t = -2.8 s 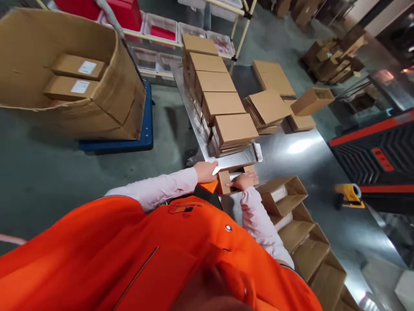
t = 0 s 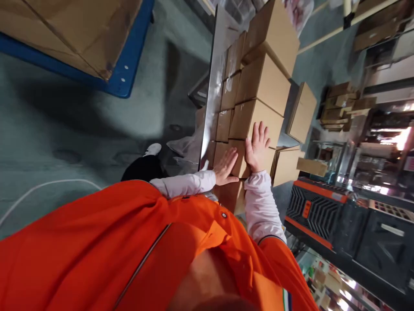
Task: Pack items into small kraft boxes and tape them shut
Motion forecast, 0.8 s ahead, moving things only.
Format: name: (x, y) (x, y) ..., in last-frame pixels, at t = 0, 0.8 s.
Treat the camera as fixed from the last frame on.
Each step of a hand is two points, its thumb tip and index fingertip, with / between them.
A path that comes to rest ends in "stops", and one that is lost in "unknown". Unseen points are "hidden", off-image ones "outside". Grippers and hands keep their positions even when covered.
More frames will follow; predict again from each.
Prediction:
left hand: (237, 178)/(237, 150) (223, 109)/(226, 99)

